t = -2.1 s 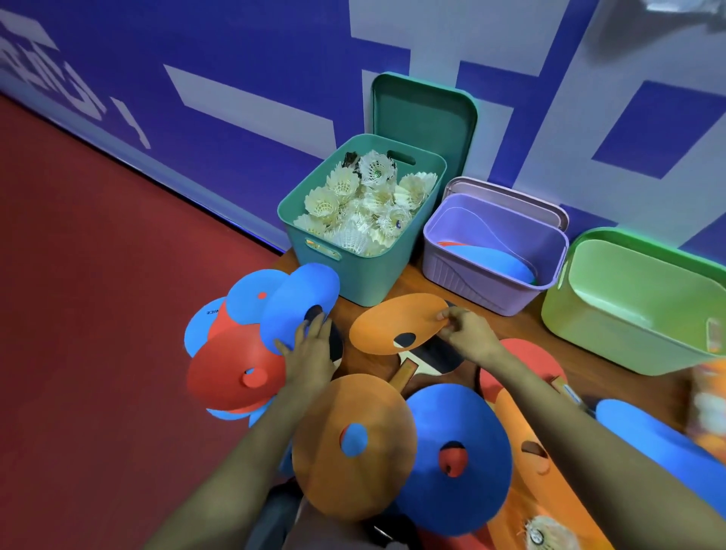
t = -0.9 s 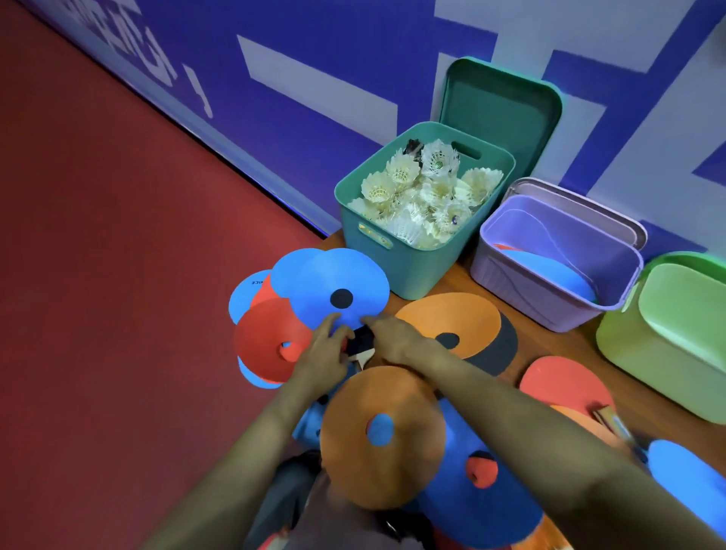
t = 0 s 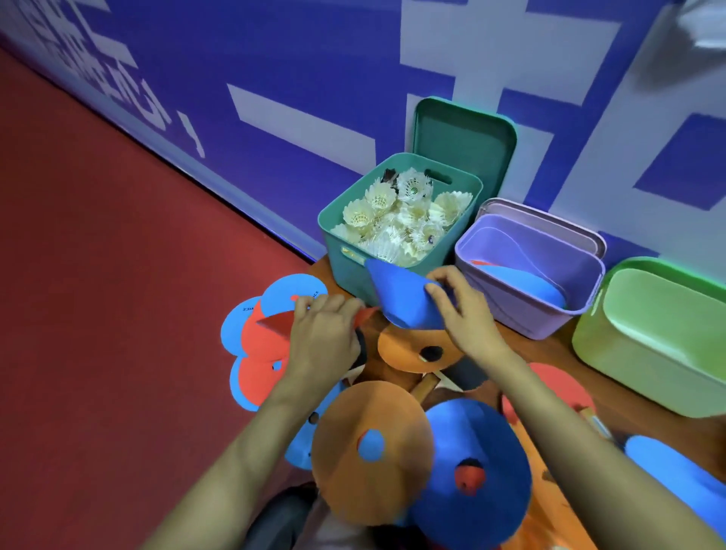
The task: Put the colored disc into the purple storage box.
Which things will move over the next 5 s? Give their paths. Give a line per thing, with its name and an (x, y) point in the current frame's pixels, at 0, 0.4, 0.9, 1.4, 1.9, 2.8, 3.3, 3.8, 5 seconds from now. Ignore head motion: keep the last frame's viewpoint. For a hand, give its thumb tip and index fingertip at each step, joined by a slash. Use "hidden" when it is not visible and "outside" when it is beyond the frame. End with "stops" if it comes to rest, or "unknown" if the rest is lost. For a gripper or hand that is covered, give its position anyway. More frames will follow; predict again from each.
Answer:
large blue disc: (405, 295) (545, 233) (530, 279) (552, 286) (557, 291) (557, 291) (557, 291) hidden hidden
large red disc: (284, 324) (438, 269) (551, 220) (512, 268) (517, 276) (517, 276) (517, 276) (517, 276) hidden
large orange disc: (420, 348) (420, 348) (420, 348) (420, 348) (420, 348) (449, 324) (466, 317) (542, 242) hidden
large orange disc: (372, 452) (372, 452) (372, 452) (372, 452) (372, 452) (372, 452) (384, 386) (475, 302) (500, 270)
left hand: (343, 325)/(359, 316) (483, 261)/(502, 249) (530, 217)/(542, 212) (499, 275)/(520, 276) (486, 283)/(494, 273) (376, 358)/(375, 343) (386, 332)/(395, 331) (452, 251)/(451, 245) (485, 275)/(483, 267)
right hand: (428, 286)/(423, 286) (596, 225)/(593, 222) (534, 288)/(534, 301) (545, 296)/(543, 295) (518, 314)/(508, 303) (485, 335)/(480, 329) (498, 317)/(488, 305) (563, 264)/(547, 254) (523, 281)/(523, 268)

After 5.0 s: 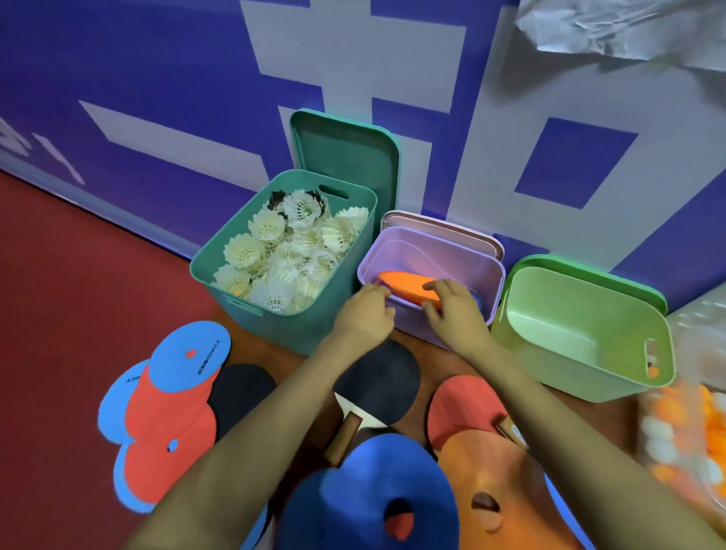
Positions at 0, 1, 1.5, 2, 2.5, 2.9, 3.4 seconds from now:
small blue disc: (189, 355) (189, 355) (187, 347) (244, 377) (478, 336) (578, 316) (557, 343)
small red disc: (165, 406) (165, 406) (168, 389) (209, 396) (422, 340) (535, 286) (528, 340)
left hand: (386, 305)/(386, 293) (160, 407)/(132, 411) (149, 388)/(135, 391) (185, 360)/(189, 343) (425, 292)/(427, 279) (517, 259)/(514, 249) (531, 307)/(532, 288)
right hand: (427, 302)/(426, 287) (181, 391)/(184, 351) (218, 405)/(218, 388) (251, 361)/(247, 344) (491, 326)/(483, 305) (616, 318)/(603, 306) (558, 350)/(550, 343)

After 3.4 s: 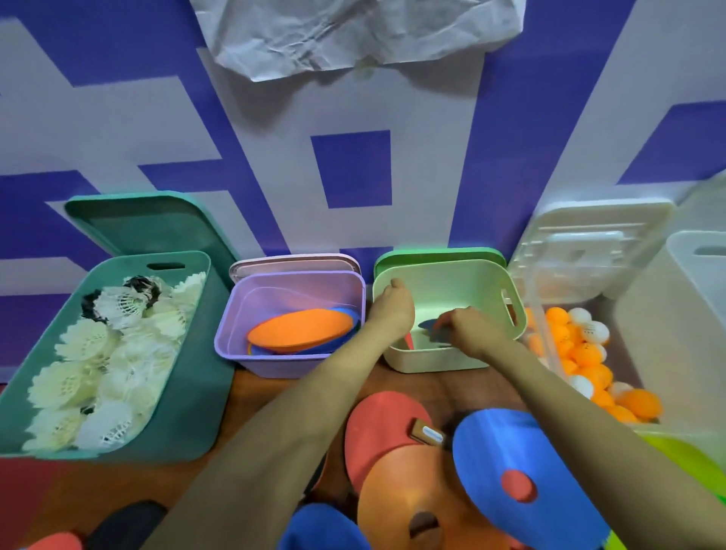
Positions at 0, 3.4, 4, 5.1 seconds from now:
small blue disc: (433, 328) hidden (465, 319) (465, 319)
small red disc: (408, 337) hidden (365, 368) hidden
small red disc: (57, 542) (159, 511) (268, 443) (395, 314)
small blue disc: hidden outside (188, 499) (352, 299)
left hand: (394, 307)/(392, 287) outside (127, 533)/(130, 492) (326, 283)/(327, 261)
right hand: (434, 335)/(428, 330) (168, 457)/(167, 450) (262, 434)/(248, 415) (388, 291)/(389, 316)

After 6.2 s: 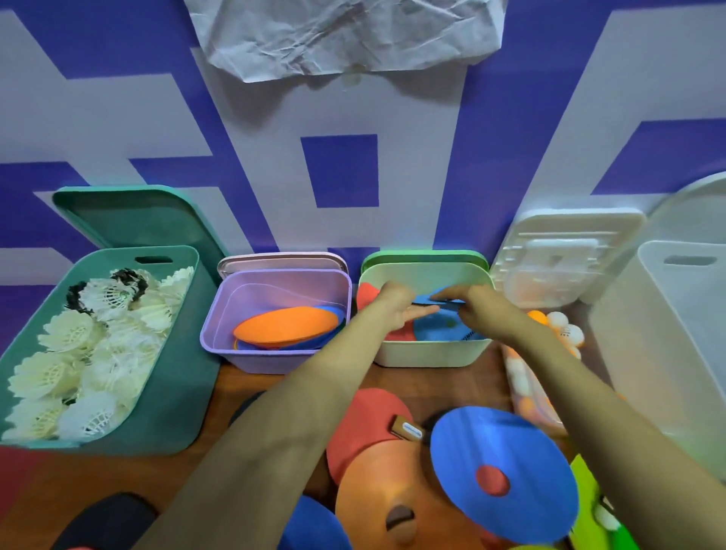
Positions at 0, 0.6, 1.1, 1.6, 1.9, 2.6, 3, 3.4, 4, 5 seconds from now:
small blue disc: (437, 303) (447, 314) (460, 295) (460, 295) (460, 295) (460, 295) (460, 295) (460, 295) hidden hidden
small red disc: outside outside outside outside outside (74, 527) (284, 420) (396, 364) (400, 296) (379, 309)
small blue disc: outside outside outside outside outside outside (265, 363) (388, 304) (445, 303) (451, 313)
left hand: (409, 304)/(417, 297) (377, 320)/(381, 317) (241, 433)/(246, 413) outside outside outside (229, 387)/(240, 371) (372, 331)/(356, 327) (382, 278)/(383, 260) (348, 348)/(354, 335)
right hand: (467, 312)/(433, 295) (453, 318)/(436, 311) (274, 410)/(255, 393) outside outside (90, 494)/(76, 483) (296, 389)/(297, 385) (403, 331)/(404, 322) (471, 287)/(451, 278) (378, 363)/(370, 348)

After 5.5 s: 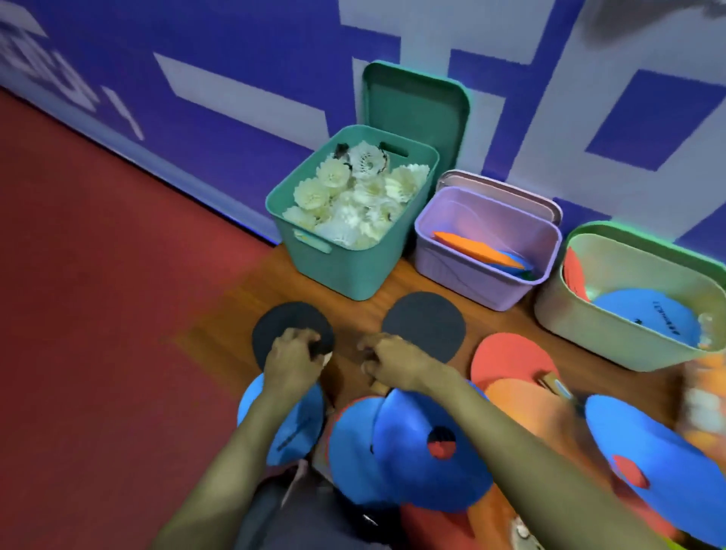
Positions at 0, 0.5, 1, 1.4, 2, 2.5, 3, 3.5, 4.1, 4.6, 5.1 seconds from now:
small blue disc: (284, 420) (278, 414) (310, 365) (468, 325) (590, 249) (571, 247) (581, 242) (667, 299) (636, 315) (644, 316) (644, 316)
small red disc: hidden hidden (327, 415) (499, 280) (662, 280) (577, 278) (584, 285) (578, 278) stops
left hand: (318, 357)/(313, 339) (286, 409)/(242, 395) (282, 345)/(284, 338) (434, 290)/(436, 284) (568, 214)/(576, 207) (557, 207)/(563, 200) (568, 200)/(578, 193) (600, 267)/(599, 259) (583, 287)/(567, 290) (482, 302)/(483, 297) (306, 358)/(270, 344)
right hand: (362, 363)/(358, 347) (307, 393)/(313, 368) (350, 347)/(341, 315) (522, 295)/(520, 291) outside/(724, 257) (600, 242)/(572, 260) (600, 269)/(580, 272) (706, 296)/(721, 276) (668, 323)/(683, 309) (530, 310)/(523, 303) (370, 343)/(387, 319)

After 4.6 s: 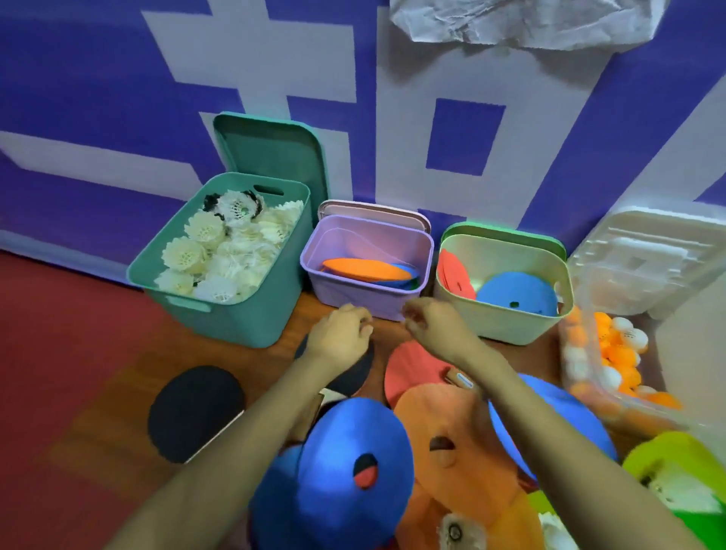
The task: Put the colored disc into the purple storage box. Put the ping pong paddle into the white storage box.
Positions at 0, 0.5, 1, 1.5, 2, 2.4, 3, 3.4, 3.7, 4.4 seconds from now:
large blue disc: (356, 471) (356, 471) (356, 471) (356, 471) (358, 466) (372, 346) (378, 265) (382, 272) stops
large orange disc: (449, 447) (449, 447) (449, 447) (449, 447) (449, 447) (449, 447) (449, 447) (449, 447) (453, 448) (352, 310)
large blue disc: (550, 429) (550, 429) (550, 429) (550, 429) (550, 429) (550, 429) (550, 429) (550, 429) (556, 436) (397, 237)
left hand: (368, 323)/(371, 316) (211, 428)/(169, 425) (240, 445)/(190, 425) (254, 424)/(215, 413) (307, 432)/(288, 413) (324, 333)/(323, 337) (360, 254)/(343, 244) (408, 373)/(395, 356) (400, 421)/(392, 397) (313, 282)/(316, 282)
right hand: (410, 319)/(405, 313) (279, 390)/(294, 360) (298, 399)/(302, 368) (292, 404)/(302, 368) (360, 402)/(355, 399) (405, 298)/(401, 286) (390, 271)/(386, 268) (457, 358)/(462, 349) (495, 408)/(502, 380) (407, 263)/(390, 248)

